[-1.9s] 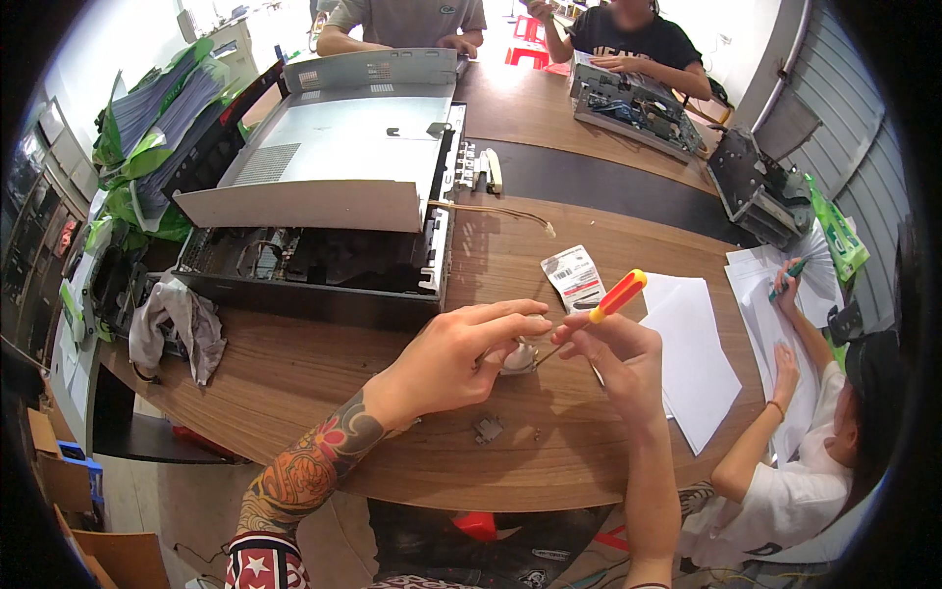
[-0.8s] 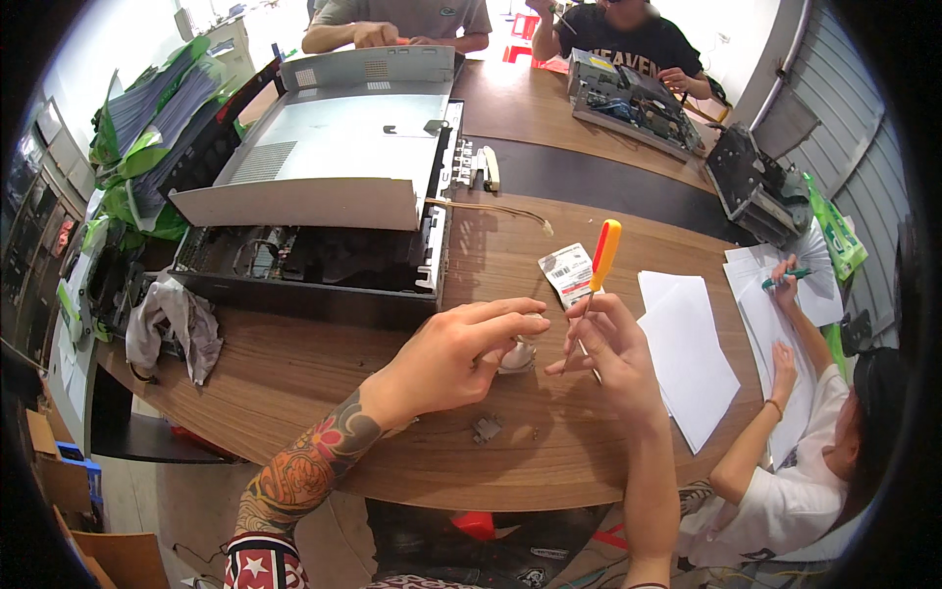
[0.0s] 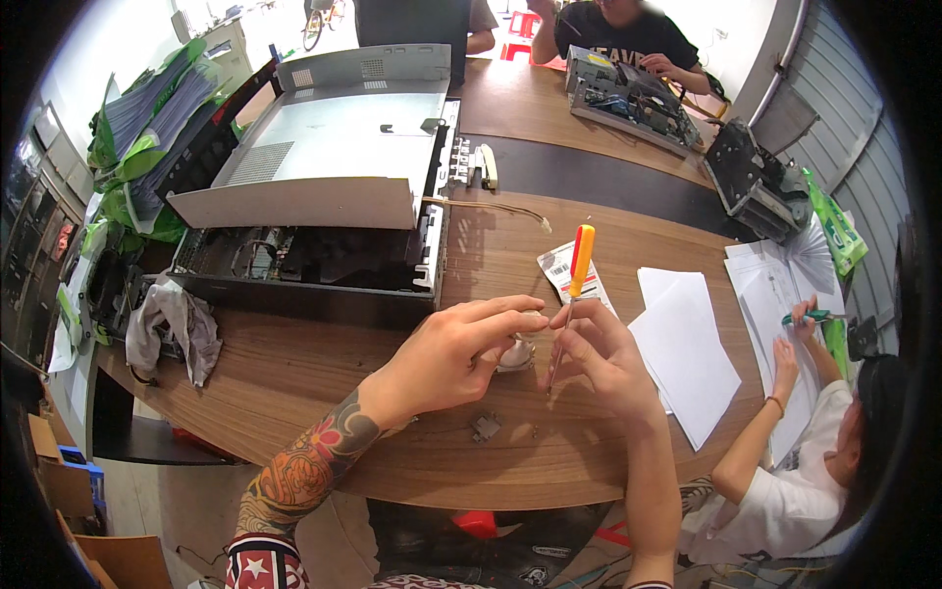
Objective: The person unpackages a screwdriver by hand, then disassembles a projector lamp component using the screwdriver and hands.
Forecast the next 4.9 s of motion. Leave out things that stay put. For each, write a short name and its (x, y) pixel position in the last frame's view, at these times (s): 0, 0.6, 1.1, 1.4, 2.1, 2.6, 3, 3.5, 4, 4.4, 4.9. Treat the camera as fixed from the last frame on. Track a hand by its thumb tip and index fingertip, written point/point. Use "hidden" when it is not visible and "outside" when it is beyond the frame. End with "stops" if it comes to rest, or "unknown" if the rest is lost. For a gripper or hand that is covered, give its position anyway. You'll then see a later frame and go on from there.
yellow and red screwdriver: (574, 297) (573, 298) (573, 300) (572, 302) (570, 304) (568, 306) (565, 307) (565, 303) (565, 305) (565, 307) (570, 325)
right hand: (563, 334)/(552, 324) (563, 333)/(552, 324) (562, 336)/(551, 322) (560, 338)/(549, 324) (557, 342)/(547, 324) (556, 344)/(544, 332) (555, 350)/(545, 338) (557, 341)/(547, 329) (557, 340)/(548, 328) (556, 340)/(546, 329) (558, 363)/(557, 352)

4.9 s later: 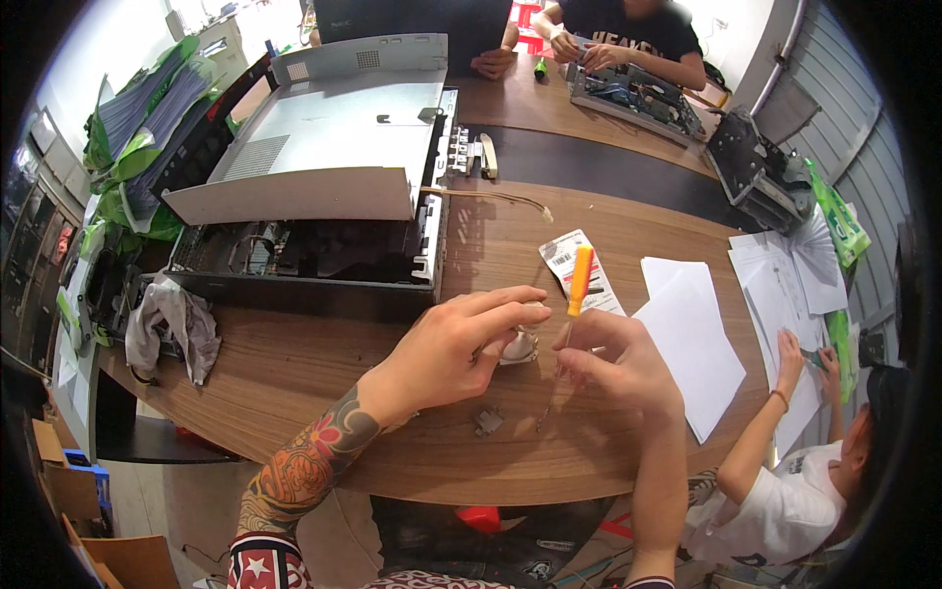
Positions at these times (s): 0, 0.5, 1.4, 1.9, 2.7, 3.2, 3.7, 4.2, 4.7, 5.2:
yellow and red screwdriver: (573, 317) (571, 327) (558, 328) (553, 320) (562, 316) (563, 316) (624, 274) (607, 279) (616, 277) (616, 276)
silver projector lamp bulb: (517, 343) (517, 343) (516, 344) (516, 345) (517, 344) (519, 344) (518, 343) (518, 342) (516, 328) (517, 322)
left hand: (502, 340)/(544, 314) (500, 341)/(543, 314) (500, 339)/(544, 314) (501, 344)/(544, 316) (504, 347)/(542, 311) (504, 346)/(543, 311) (500, 345)/(541, 312) (501, 340)/(541, 309) (482, 335)/(514, 307) (494, 337)/(518, 319)
right hand: (560, 355)/(559, 344) (557, 363)/(557, 355) (548, 361)/(557, 357) (542, 354)/(559, 350) (543, 354)/(562, 355) (547, 349)/(564, 353) (600, 297)/(602, 301) (585, 300)/(590, 298) (591, 292)/(601, 291) (597, 292)/(606, 289)

